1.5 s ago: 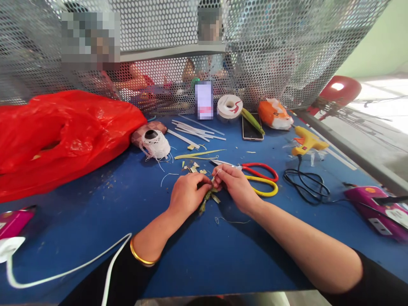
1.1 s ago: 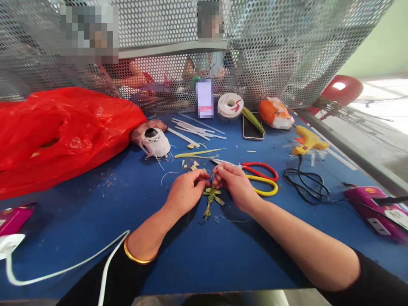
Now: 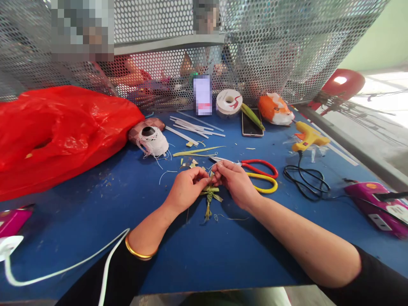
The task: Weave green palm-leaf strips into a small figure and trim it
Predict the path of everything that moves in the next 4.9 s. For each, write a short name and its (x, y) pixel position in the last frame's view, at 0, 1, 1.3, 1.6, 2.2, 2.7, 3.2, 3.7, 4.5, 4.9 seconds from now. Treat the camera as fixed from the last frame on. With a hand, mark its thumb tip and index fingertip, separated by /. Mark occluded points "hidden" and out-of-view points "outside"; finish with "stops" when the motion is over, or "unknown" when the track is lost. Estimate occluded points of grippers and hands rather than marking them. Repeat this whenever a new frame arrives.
left hand: (210, 180)/(209, 183) (214, 183)/(213, 189) (213, 188)/(217, 188) (215, 183)/(215, 186) (213, 183)/(214, 183) (212, 187)/(212, 186) (203, 181)/(210, 183) (205, 181)/(205, 186) (206, 180)/(207, 181) (207, 179)/(207, 179)
right hand: (215, 163)/(214, 171) (212, 165)/(203, 172) (212, 165)/(203, 169) (216, 164)/(214, 159) (215, 187)/(219, 193) (218, 174)/(211, 171) (213, 183)/(208, 181) (213, 184)/(207, 182) (215, 179)/(208, 178) (213, 178)/(213, 182)

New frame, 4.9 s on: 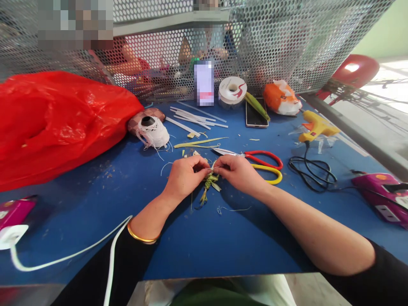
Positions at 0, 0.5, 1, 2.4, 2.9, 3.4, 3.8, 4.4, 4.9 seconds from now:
left hand: (209, 170)/(209, 170) (200, 163)/(198, 168) (199, 169)/(199, 173) (203, 167)/(203, 173) (206, 158)/(202, 166) (206, 163)/(207, 147) (206, 176)/(209, 175) (209, 176)/(209, 174) (212, 168)/(209, 171)
right hand: (215, 169)/(215, 173) (224, 175)/(223, 180) (211, 170)/(214, 175) (209, 176)/(213, 182) (207, 173)/(212, 178) (206, 174)/(209, 179) (205, 171)/(212, 178) (206, 167)/(213, 175) (211, 163)/(216, 169)

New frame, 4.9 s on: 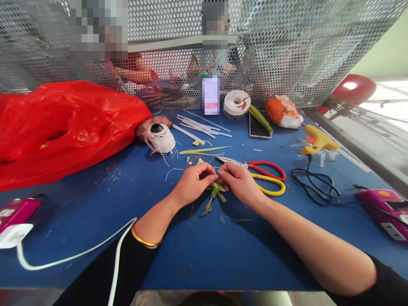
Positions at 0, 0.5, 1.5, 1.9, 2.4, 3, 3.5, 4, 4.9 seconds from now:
left hand: (218, 176)/(214, 179) (218, 176)/(215, 180) (218, 182)/(220, 185) (218, 177)/(219, 182) (217, 176)/(217, 177) (216, 176)/(217, 176) (214, 180)/(216, 178) (207, 178)/(212, 181) (209, 175)/(210, 179)
right hand: (216, 170)/(221, 177) (218, 169)/(222, 176) (214, 171)/(217, 179) (222, 170)/(217, 161) (220, 179)/(222, 184) (220, 174)/(223, 182) (224, 171)/(217, 167) (218, 179)/(211, 177) (219, 175)/(218, 176)

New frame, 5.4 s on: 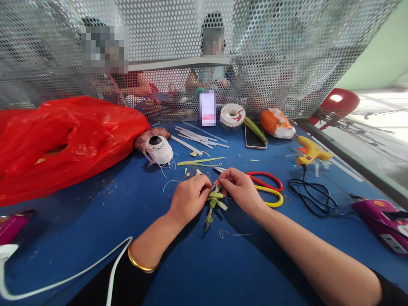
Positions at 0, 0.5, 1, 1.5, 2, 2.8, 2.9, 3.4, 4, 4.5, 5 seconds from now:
woven green palm-leaf figure: (214, 198) (217, 201) (217, 201) (216, 200) (216, 196) (216, 198) (216, 196) (213, 195) (215, 180) (211, 179) (209, 181)
left hand: (207, 188)/(210, 192) (207, 188)/(210, 192) (208, 188)/(210, 192) (210, 188)/(212, 191) (205, 186)/(205, 189) (203, 189)/(203, 191) (204, 188)/(204, 190) (209, 180)/(206, 183) (220, 183)/(218, 181) (217, 181)/(215, 182) (216, 182)/(215, 183)
right hand: (220, 181)/(221, 182) (217, 184)/(219, 189) (220, 182)/(219, 181) (220, 177)/(223, 180) (220, 182)/(225, 187) (221, 185)/(225, 189) (221, 183)/(225, 187) (213, 187)/(216, 193) (219, 175)/(227, 186) (217, 180)/(220, 185) (214, 184)/(218, 188)

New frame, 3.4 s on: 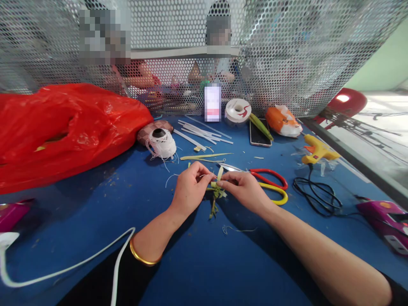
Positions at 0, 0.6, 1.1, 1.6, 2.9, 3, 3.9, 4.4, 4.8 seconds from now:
woven green palm-leaf figure: (217, 190) (220, 174) (217, 173) (214, 175) (215, 176) (215, 174) (214, 175) (209, 172) (209, 173)
left hand: (213, 174)/(210, 177) (226, 178)/(223, 176) (222, 176)/(220, 177) (221, 177)/(220, 178) (215, 178)/(219, 176) (213, 177)/(216, 175) (216, 178)/(218, 174) (212, 173)/(213, 171) (214, 172)/(212, 169)
right hand: (217, 182)/(220, 188) (225, 170)/(233, 181) (223, 174)/(225, 180) (220, 178)/(223, 183) (222, 178)/(225, 182) (225, 174)/(227, 176) (221, 176)/(223, 182) (224, 178)/(227, 183) (222, 176)/(223, 181)

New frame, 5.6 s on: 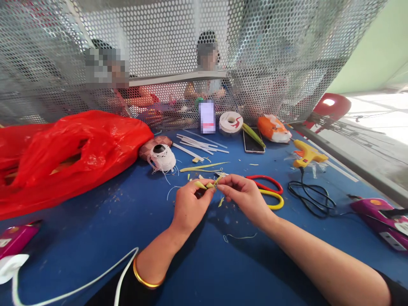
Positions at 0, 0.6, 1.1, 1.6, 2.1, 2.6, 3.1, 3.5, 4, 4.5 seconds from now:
woven green palm-leaf figure: (208, 186) (204, 183) (194, 177) (193, 176) (188, 174) stops
scissors with red and yellow handles: (257, 186) (257, 186) (246, 184) (245, 176) (248, 187) (239, 197) (237, 195) (233, 196) (232, 197) (228, 200)
left hand: (214, 187)/(216, 183) (211, 181)/(211, 179) (195, 174)/(199, 169) (194, 173)/(194, 170) (188, 170)/(191, 167) (186, 166)/(190, 168) stops
right hand: (218, 185)/(219, 188) (224, 182)/(226, 187) (264, 189)/(256, 182) (262, 179)/(244, 166) (239, 199)/(231, 179) (247, 202)/(223, 199) (246, 200)/(223, 199) (241, 195)/(218, 203) (237, 193)/(217, 207) (235, 199)/(216, 214)

